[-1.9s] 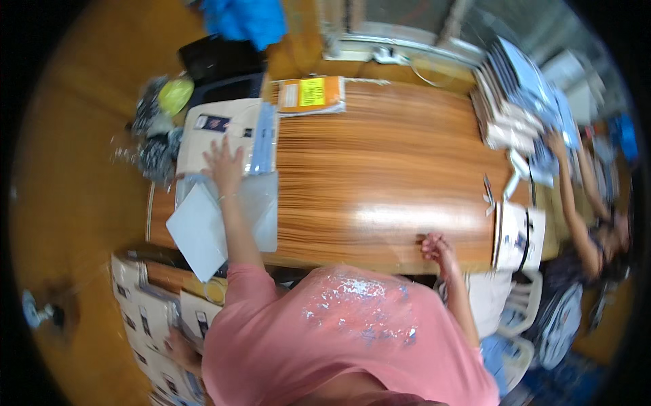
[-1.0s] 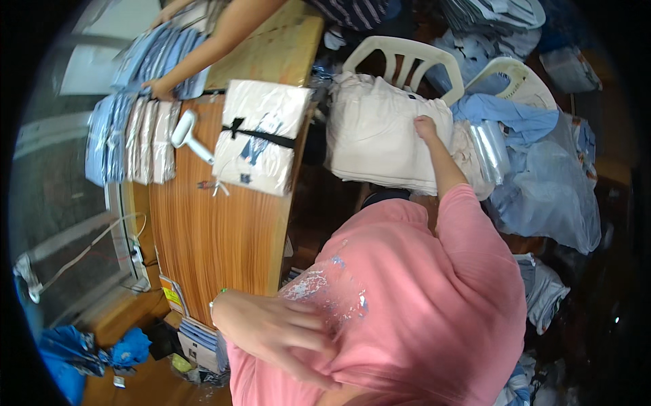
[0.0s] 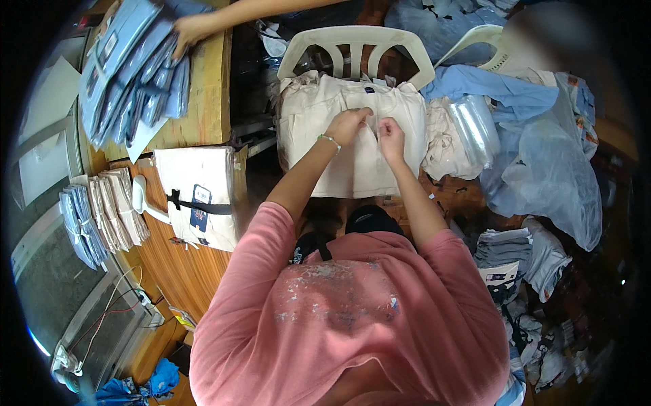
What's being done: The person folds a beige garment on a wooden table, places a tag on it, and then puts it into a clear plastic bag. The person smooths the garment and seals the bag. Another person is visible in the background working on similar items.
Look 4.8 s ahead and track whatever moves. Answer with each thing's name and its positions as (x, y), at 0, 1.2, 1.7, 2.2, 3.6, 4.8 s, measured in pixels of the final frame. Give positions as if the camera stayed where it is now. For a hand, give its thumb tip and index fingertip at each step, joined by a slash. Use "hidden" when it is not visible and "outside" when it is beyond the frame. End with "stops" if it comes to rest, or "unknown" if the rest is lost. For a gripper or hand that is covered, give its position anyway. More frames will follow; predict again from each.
beige long-sleeved shirt: (352, 144) (279, 262) (312, 318) (335, 201) (327, 188) (345, 173)
left hand: (364, 125)/(367, 120) (211, 210)/(208, 202) (237, 224)/(227, 198) (311, 194)/(310, 187) (318, 212)/(314, 204) (317, 207)/(299, 179)
right hand: (377, 126)/(380, 125) (344, 201)/(352, 182) (381, 189)/(376, 149) (354, 190)/(357, 181) (359, 202)/(361, 196) (367, 129)/(358, 122)

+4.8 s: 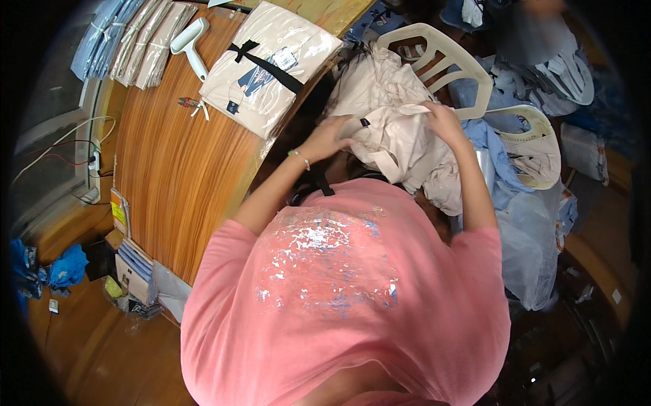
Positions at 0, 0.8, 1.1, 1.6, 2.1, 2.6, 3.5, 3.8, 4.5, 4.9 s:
beige long-sleeved shirt: (395, 132) (596, 121) (400, 153) (341, 174) (85, 143) (160, 184) (163, 204) (124, 198) (135, 231) (171, 209)

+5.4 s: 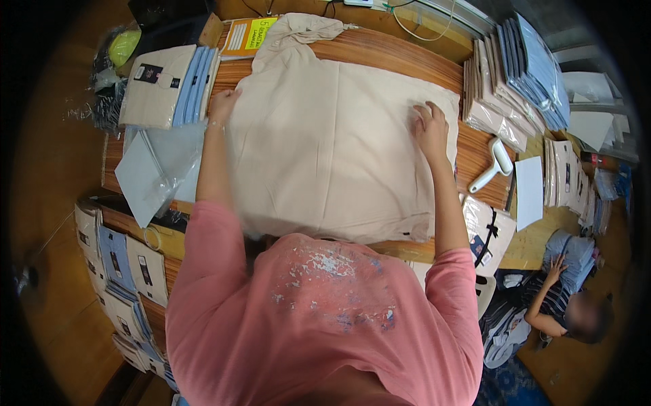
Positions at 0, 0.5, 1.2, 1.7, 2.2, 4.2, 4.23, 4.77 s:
left hand: (240, 86)/(237, 93) (271, 53)/(266, 51) (290, 55)/(281, 44) (238, 59)/(226, 58) (256, 113)/(249, 96) (261, 123)/(257, 103) (258, 120)/(253, 102) (236, 74)/(229, 69)
right hand: (415, 119)/(416, 107) (448, 91)/(456, 88) (450, 61)/(452, 66) (446, 63)/(450, 61) (437, 93)/(444, 88) (422, 157)/(438, 142) (422, 159)/(438, 145) (423, 149)/(433, 136)

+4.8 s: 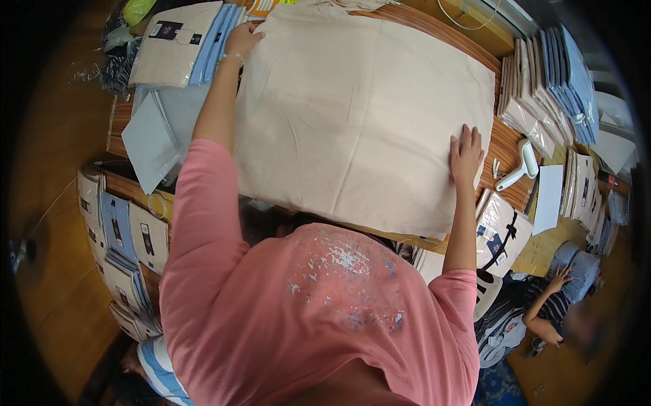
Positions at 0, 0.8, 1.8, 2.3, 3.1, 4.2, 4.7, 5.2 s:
beige long-sleeved shirt: (361, 122) (362, 124) (362, 124) (362, 124) (362, 124) (362, 124) (356, 136) (347, 130)
translucent paper sheet: (150, 142) (150, 142) (150, 142) (149, 132) (159, 126) (332, 150) (315, 108) (295, 103)
left hand: (262, 37)/(254, 31) (275, 122)/(270, 101) (172, 142)/(161, 140) (173, 136)/(170, 131) (165, 134)/(168, 139) (253, 109)/(257, 100) (228, 129)/(219, 117) (277, 148)/(276, 121)
right hand: (454, 136)/(465, 126) (441, 188)/(463, 173) (376, 194)/(375, 181) (363, 193)/(363, 182) (362, 195)/(363, 180) (393, 170)/(399, 148) (370, 128)/(374, 113) (341, 115)/(348, 103)

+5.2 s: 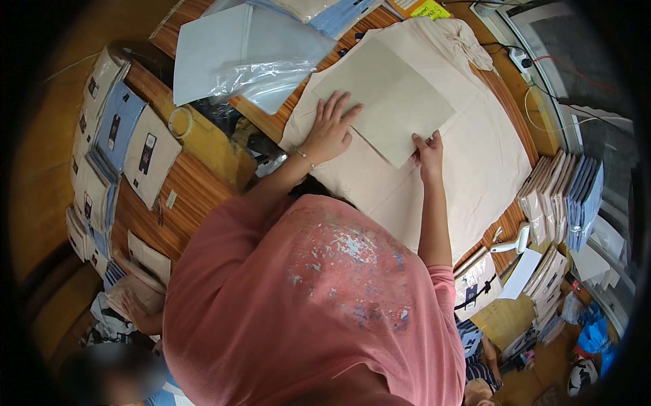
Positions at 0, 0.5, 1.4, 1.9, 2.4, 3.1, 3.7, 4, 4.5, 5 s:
beige long-sleeved shirt: (417, 147) (417, 147) (412, 156) (424, 158) (444, 143) (447, 142) (420, 154) (417, 136) (417, 145) (419, 151)
translucent paper sheet: (384, 101) (382, 102) (391, 76) stops
left hand: (345, 130)/(361, 106) (351, 124)/(359, 104) (311, 166)/(317, 172) (292, 157)/(293, 146) (410, 127)/(424, 120) (412, 118)/(417, 116) (385, 118)/(387, 98) (352, 106)/(349, 83) (343, 107)/(345, 94) (343, 97)/(348, 86)
right hand: (413, 134)/(422, 127) (413, 134)/(423, 120) (436, 263)/(448, 265) (440, 273)/(453, 265) (486, 240)/(483, 233) (460, 212)/(480, 214) (449, 157)/(456, 146) (413, 60)/(422, 62) (489, 88)/(489, 88) (491, 100)/(491, 102)

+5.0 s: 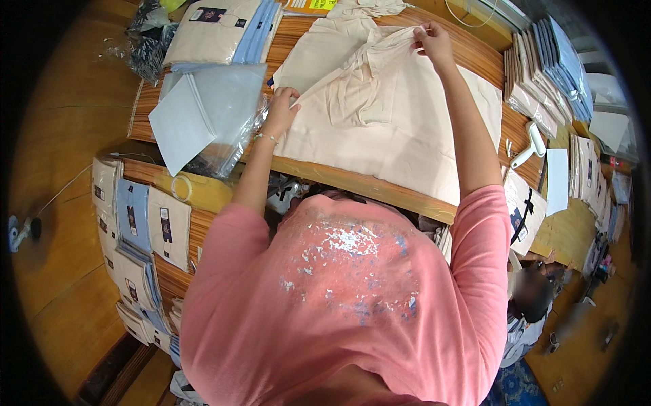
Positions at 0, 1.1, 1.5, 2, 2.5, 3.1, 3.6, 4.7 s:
left hand: (298, 104)/(296, 94) (360, 118)/(347, 88) (360, 120)/(351, 89) (360, 119)/(352, 90) (333, 115)/(337, 111) (306, 132)/(319, 126) (275, 143)/(289, 140) (330, 30)/(319, 26)
right hand: (414, 29)/(416, 31) (375, 103)/(367, 85) (373, 105)/(363, 95) (373, 105)/(361, 96) (403, 38)/(407, 41) (464, 116)/(460, 103) (448, 179)/(444, 171) (504, 111)/(504, 108)

